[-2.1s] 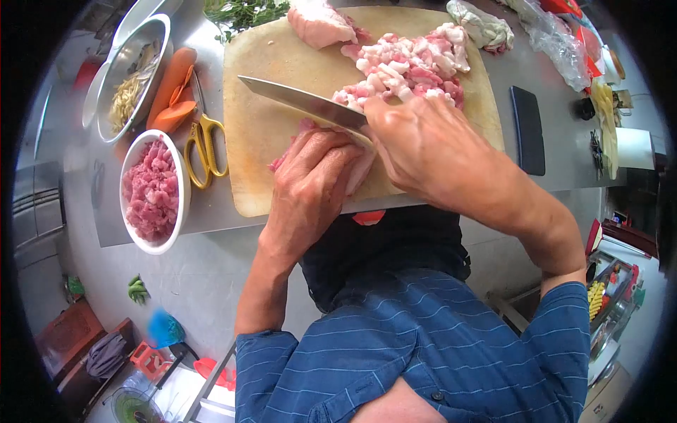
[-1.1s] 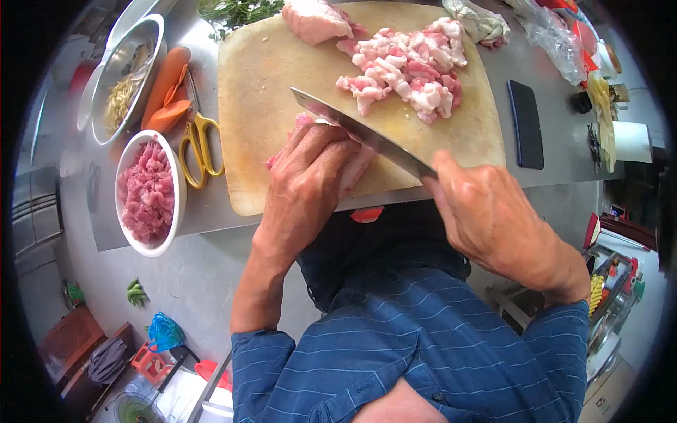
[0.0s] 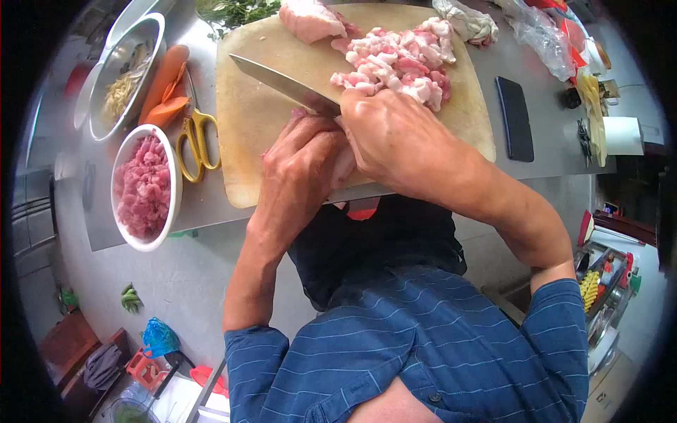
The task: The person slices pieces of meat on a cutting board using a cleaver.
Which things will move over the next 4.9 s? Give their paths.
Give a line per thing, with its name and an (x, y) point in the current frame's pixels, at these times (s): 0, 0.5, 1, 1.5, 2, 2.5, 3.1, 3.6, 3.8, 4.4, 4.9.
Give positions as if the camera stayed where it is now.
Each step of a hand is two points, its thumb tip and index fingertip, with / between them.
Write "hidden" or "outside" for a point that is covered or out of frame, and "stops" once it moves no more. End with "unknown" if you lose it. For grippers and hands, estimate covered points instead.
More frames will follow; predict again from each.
steel cleaver: (293, 89) (383, 62) (305, 96) (348, 81) (340, 111) (364, 137) (360, 133) (320, 99) (368, 138) (362, 111) (335, 110)
left hand: (342, 153)/(346, 138) (337, 146)/(342, 136) (334, 164)/(339, 148) (335, 155)/(336, 138) (354, 162)/(354, 146) (346, 159)/(352, 141) (342, 156)/(349, 141) (341, 153)/(348, 141) (340, 151)/(346, 139) stops
right hand: (352, 134)/(356, 111) (441, 122)/(443, 114) (375, 128)/(374, 109) (415, 128)/(421, 115) (405, 161)/(410, 151) (438, 196)/(441, 186) (424, 191)/(430, 179) (384, 153)/(394, 140) (432, 200)/(438, 184) (423, 149)/(426, 133) (399, 153)/(404, 141)

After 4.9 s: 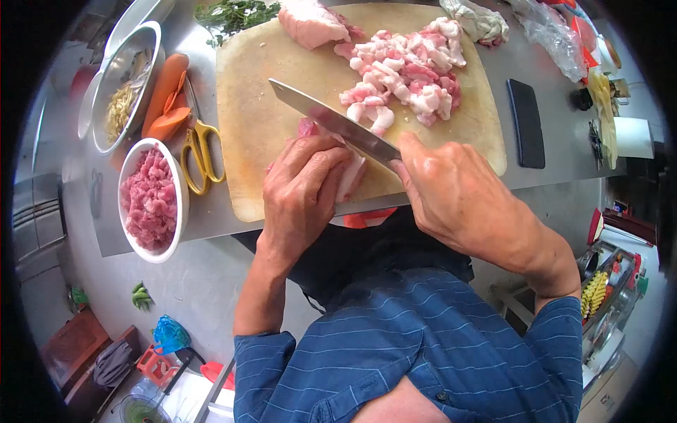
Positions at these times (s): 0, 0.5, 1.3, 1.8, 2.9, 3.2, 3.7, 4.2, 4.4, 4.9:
steel cleaver: (338, 124) (312, 92) (317, 116) (311, 103) (280, 95) (313, 97) (326, 123) (250, 104) (272, 106) (309, 119)
left hand: (341, 165)/(345, 151) (341, 166)/(344, 156) (313, 148)/(318, 128) (307, 140)/(308, 123) (308, 141)/(312, 128) (304, 140)/(305, 127) (309, 141)/(310, 132) stops
right hand: (405, 169)/(411, 156) (375, 122)/(382, 110) (397, 149)/(399, 136) (391, 142)/(388, 122) (350, 129)/(352, 114) (394, 132)/(386, 108) (408, 158)/(407, 141) (320, 135)/(301, 104) (351, 133)/(354, 119) (391, 151)/(390, 135)

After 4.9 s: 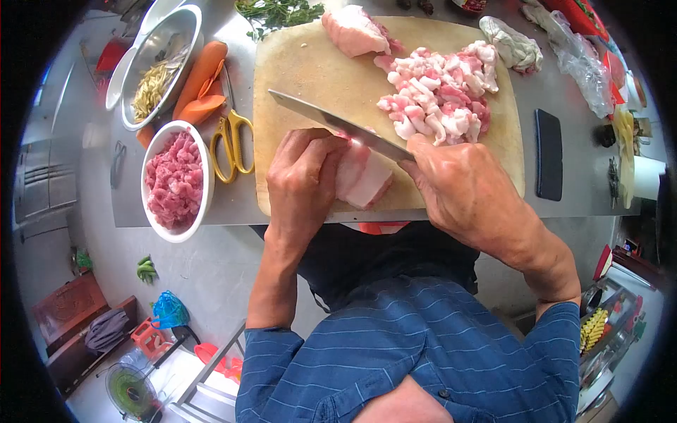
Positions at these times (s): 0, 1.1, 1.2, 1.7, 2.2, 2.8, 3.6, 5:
steel cleaver: (344, 127) (341, 129) (346, 130) (312, 122) (354, 114) (378, 150) (397, 114) (445, 108)
slab of pork belly: (358, 173) (360, 174) (360, 173) (360, 176) (357, 173) (359, 178) (357, 176) (335, 140)
left hand: (340, 149)/(342, 141) (342, 159)/(348, 145) (343, 158)/(349, 144) (340, 159)/(349, 147) (342, 164)/(345, 150) (341, 163)/(346, 149) (334, 161)/(341, 147) (340, 142)/(336, 125)
right hand: (418, 169)/(419, 153) (418, 159)/(419, 144) (424, 163)/(430, 153) (391, 151)/(393, 138) (429, 158)/(425, 137) (460, 187)/(466, 176) (458, 155)/(457, 138) (484, 153)/(491, 155)

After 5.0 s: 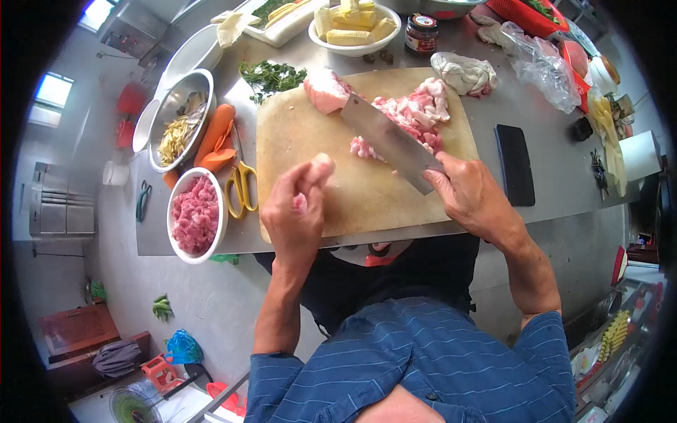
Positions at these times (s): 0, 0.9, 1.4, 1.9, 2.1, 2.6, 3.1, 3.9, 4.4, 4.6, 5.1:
steel cleaver: (394, 144) (364, 147) (369, 169) (365, 168) (362, 169) (381, 182) (336, 161) (374, 183) (329, 156) (379, 174) (353, 170)
slab of pork belly: (312, 180) (345, 191) (349, 192) stops
left hand: (316, 181)/(312, 169) (341, 195)/(342, 188) (358, 198)/(361, 185) (358, 198)/(359, 185) (360, 199)/(361, 184) (358, 203)/(363, 184) (357, 202)/(362, 187) stops
right hand: (430, 173)/(441, 174) (413, 181)/(412, 166) (424, 194)/(429, 186) (421, 198)/(426, 191) (418, 198)/(421, 192) (439, 212)/(444, 207) (391, 190)/(388, 175) (436, 224)/(430, 202) (375, 190)/(379, 175) (427, 200)/(436, 191) (409, 194)/(416, 185)

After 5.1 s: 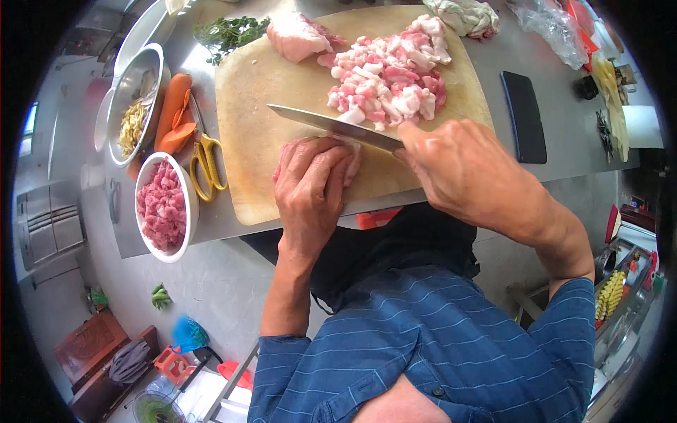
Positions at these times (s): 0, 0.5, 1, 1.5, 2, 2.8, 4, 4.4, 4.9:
steel cleaver: (336, 127) (318, 71) (334, 124) (340, 130) (289, 118) (313, 120) (341, 124) (343, 137) (285, 123)
right hand: (412, 152)/(420, 140) (380, 108)/(387, 102) (410, 160)/(416, 150) (417, 170)/(430, 163) (366, 149)/(358, 125) (383, 150)/(388, 133) (415, 166)/(430, 160) (419, 178)/(433, 171) (357, 149)/(364, 139)

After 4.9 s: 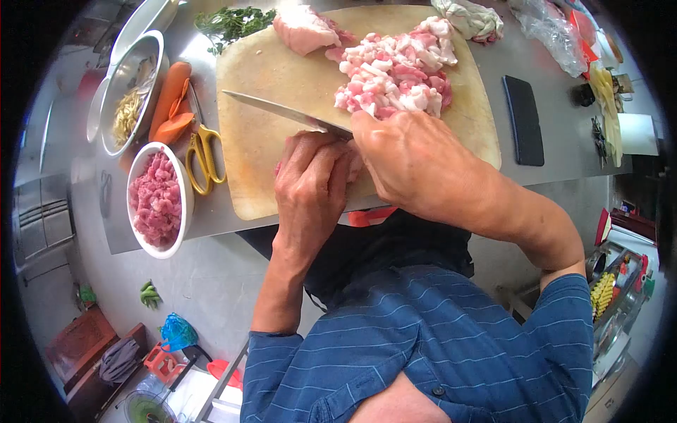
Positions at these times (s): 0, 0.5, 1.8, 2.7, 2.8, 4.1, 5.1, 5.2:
steel cleaver: (294, 114) (327, 125) (397, 92) (317, 73) (334, 80) (313, 121) (355, 138) (365, 145)
right hand: (366, 144)/(375, 134) (402, 165)/(411, 156) (455, 146)/(470, 145) (375, 101)/(385, 95) (399, 111)/(405, 99) (387, 152)/(398, 146) (422, 182)/(430, 171) (425, 185)/(434, 174)

